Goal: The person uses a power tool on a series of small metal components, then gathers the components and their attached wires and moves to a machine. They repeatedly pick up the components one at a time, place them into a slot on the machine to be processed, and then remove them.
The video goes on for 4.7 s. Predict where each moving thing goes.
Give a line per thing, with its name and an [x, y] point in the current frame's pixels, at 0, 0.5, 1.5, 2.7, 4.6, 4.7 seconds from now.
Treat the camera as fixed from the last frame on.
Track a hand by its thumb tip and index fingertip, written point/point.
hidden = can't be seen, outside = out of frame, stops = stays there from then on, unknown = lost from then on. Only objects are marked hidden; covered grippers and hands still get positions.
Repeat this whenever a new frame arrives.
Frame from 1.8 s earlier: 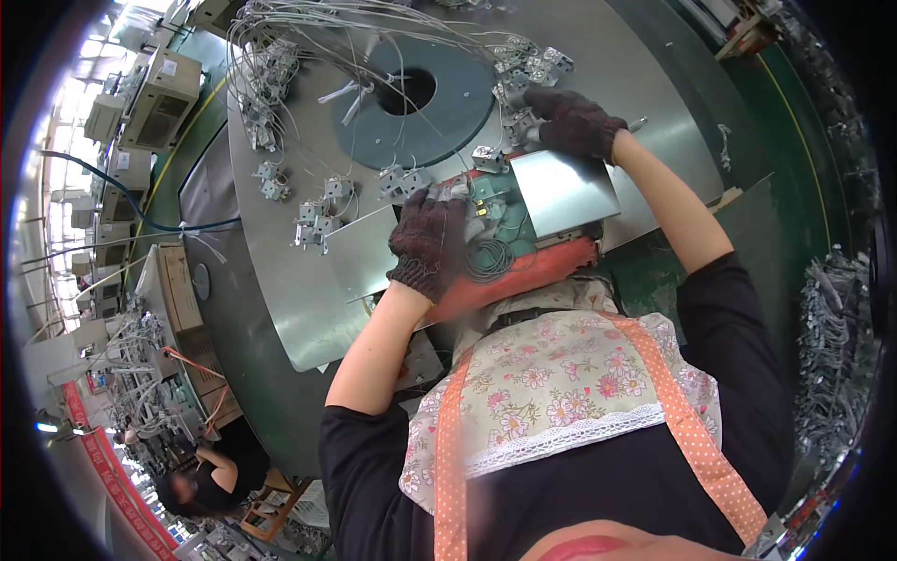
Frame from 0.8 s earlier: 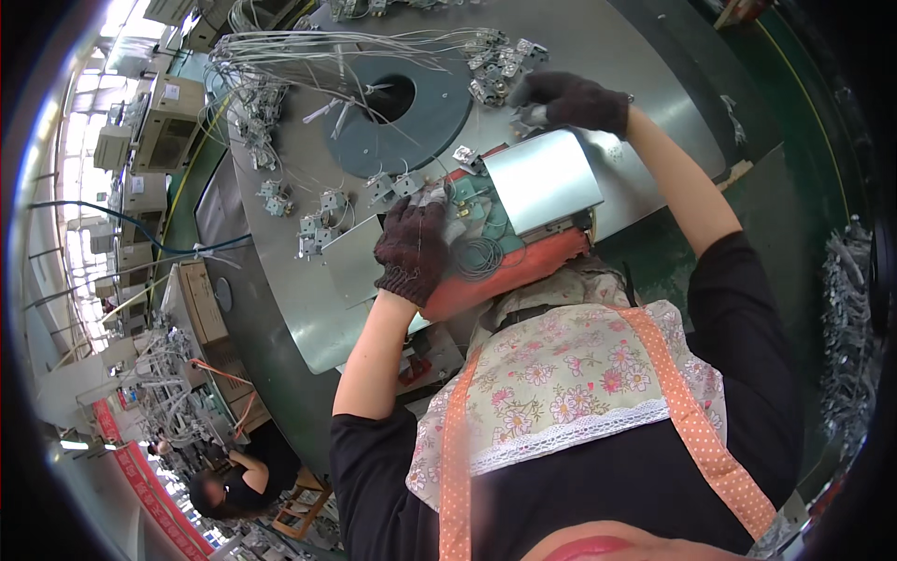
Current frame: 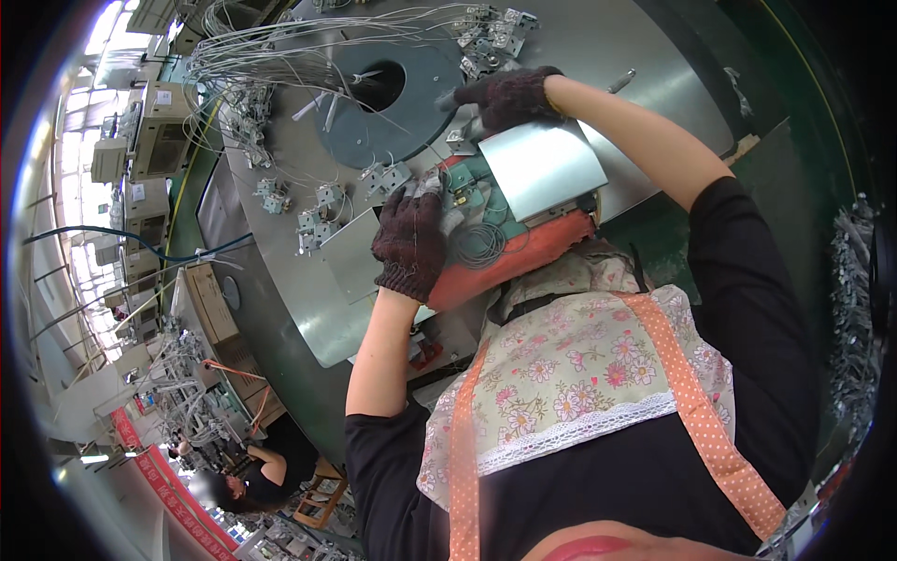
metal thermostat with thin wire: [430, 189] [430, 188] [428, 186] [428, 185] [340, 185] [335, 189]
metal thermostat with thin wire: [461, 139] [504, 91] [529, 94] [536, 64] [438, 143] [441, 143]
left hand: [457, 215]/[439, 175] [462, 216]/[439, 178] [456, 217]/[435, 177] [463, 211]/[439, 176] [381, 170]/[370, 157] [377, 172]/[368, 160]
right hand: [475, 130]/[444, 105] [500, 98]/[484, 68] [534, 81]/[525, 69] [547, 65]/[527, 52] [466, 128]/[436, 110] [469, 134]/[436, 111]

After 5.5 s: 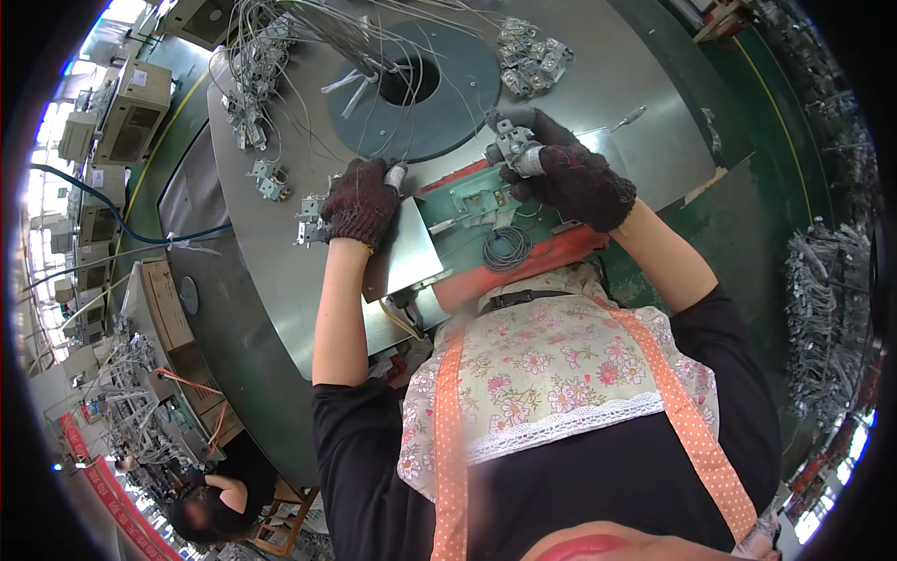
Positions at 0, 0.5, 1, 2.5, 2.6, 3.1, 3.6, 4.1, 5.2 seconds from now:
metal thermostat with thin wire: [371, 180] [391, 185] stops
metal thermostat with thin wire: [516, 146] [500, 175] [471, 204] [469, 192] [467, 190] [470, 189] [470, 189] [463, 193] [460, 196]
metal thermostat with thin wire: hidden hidden hidden [521, 126] [539, 109] [609, 124] [544, 143] [588, 141] [598, 146]
left hand: [401, 171]/[387, 170] [476, 171]/[472, 151] [438, 176]/[436, 163] [478, 217]/[459, 186] [476, 217]/[458, 184] [465, 220]/[454, 186] [466, 218]/[456, 181] [463, 223]/[449, 181] [473, 219]/[454, 187]
right hand: [526, 157]/[497, 120] [508, 194]/[505, 144] [501, 198]/[481, 177] [521, 125]/[517, 122] [537, 109]/[531, 111] [613, 125]/[582, 101] [544, 134]/[514, 125] [621, 158]/[557, 108] [627, 150]/[556, 124]

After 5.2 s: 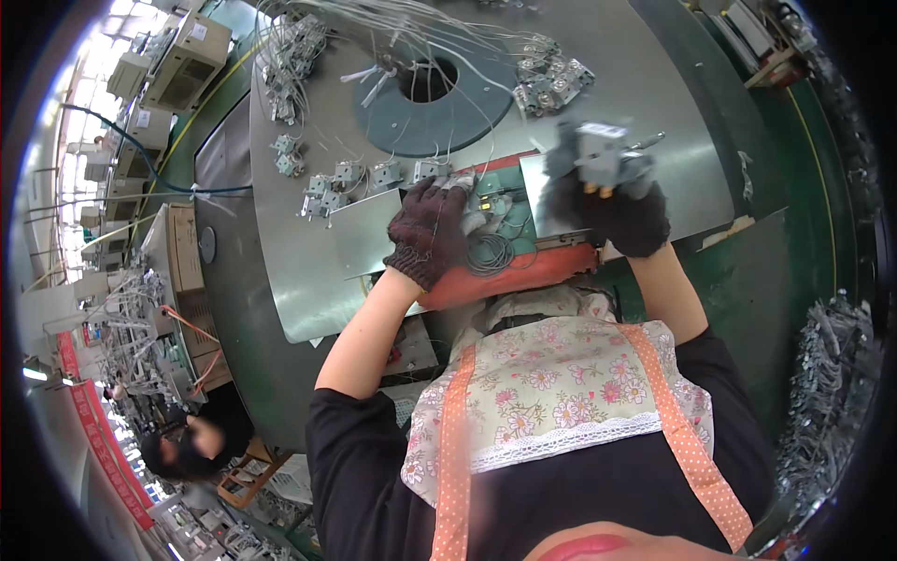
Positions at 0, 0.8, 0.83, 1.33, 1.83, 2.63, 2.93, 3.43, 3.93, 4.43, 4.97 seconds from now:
metal thermostat with thin wire: [457, 187] [351, 160] [353, 158] [349, 186] [349, 186] hidden hidden hidden hidden hidden hidden
metal thermostat with thin wire: [600, 154] [498, 199] [500, 197] [471, 170] [477, 187] [458, 195] [456, 195] [460, 197] [456, 193] [453, 190] [455, 181]
metal thermostat with thin wire: hidden hidden hidden hidden hidden [581, 66] [582, 51] [564, 43] [685, 63] [684, 179] [565, 166]
left hand: [478, 217]/[465, 182] [408, 168]/[397, 160] [415, 170]/[403, 162] [485, 199]/[480, 177] [494, 215]/[485, 181] [479, 226]/[465, 186] [477, 228]/[464, 186] [480, 230]/[466, 188] [477, 224]/[465, 184] [470, 220]/[460, 179] [472, 213]/[461, 173]
right hand: [628, 161]/[561, 129] [523, 208]/[502, 195] [524, 207]/[504, 195] [515, 215]/[497, 176] [520, 175]/[510, 153] [556, 106]/[539, 86] [558, 99]/[546, 69] [557, 77]/[543, 56] [677, 76]/[660, 46] [746, 198]/[665, 113] [564, 143]/[522, 134]

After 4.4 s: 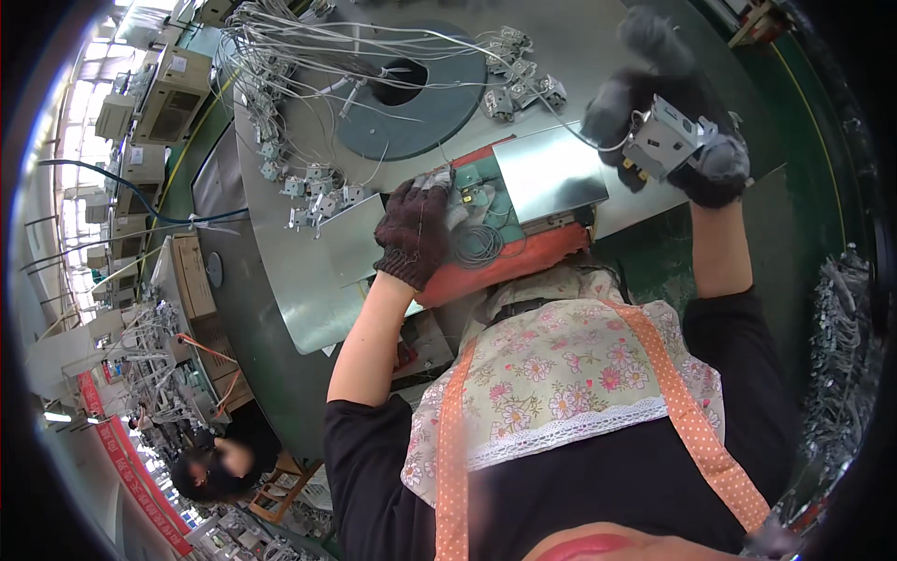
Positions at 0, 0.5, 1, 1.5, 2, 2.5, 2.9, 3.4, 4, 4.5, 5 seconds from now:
metal thermostat with thin wire: [439, 184] [441, 176] [443, 175] [438, 176] [440, 175] [440, 177] [448, 181] [401, 154] [367, 160] [350, 191] [350, 191]
metal thermostat with thin wire: [663, 139] [539, 144] [558, 124] [557, 127] [549, 139] [555, 147] [615, 127] [489, 230] [475, 190] [461, 175] [449, 176]
left hand: [461, 211]/[445, 173] [462, 205]/[446, 166] [457, 203]/[446, 166] [458, 201]/[445, 162] [463, 207]/[443, 165] [459, 203]/[446, 168] [474, 208]/[458, 170] [438, 160]/[431, 141] [393, 158]/[385, 151] [481, 206]/[479, 184] [476, 203]/[459, 167]
right hand: [730, 149]/[629, 72] [532, 120]/[492, 118] [562, 148]/[525, 92] [573, 146]/[527, 94] [588, 165]/[520, 98] [597, 178]/[529, 115] [662, 129]/[552, 123] [518, 234]/[472, 191] [494, 191]/[481, 180] [483, 217]/[464, 176] [555, 116]/[533, 93]

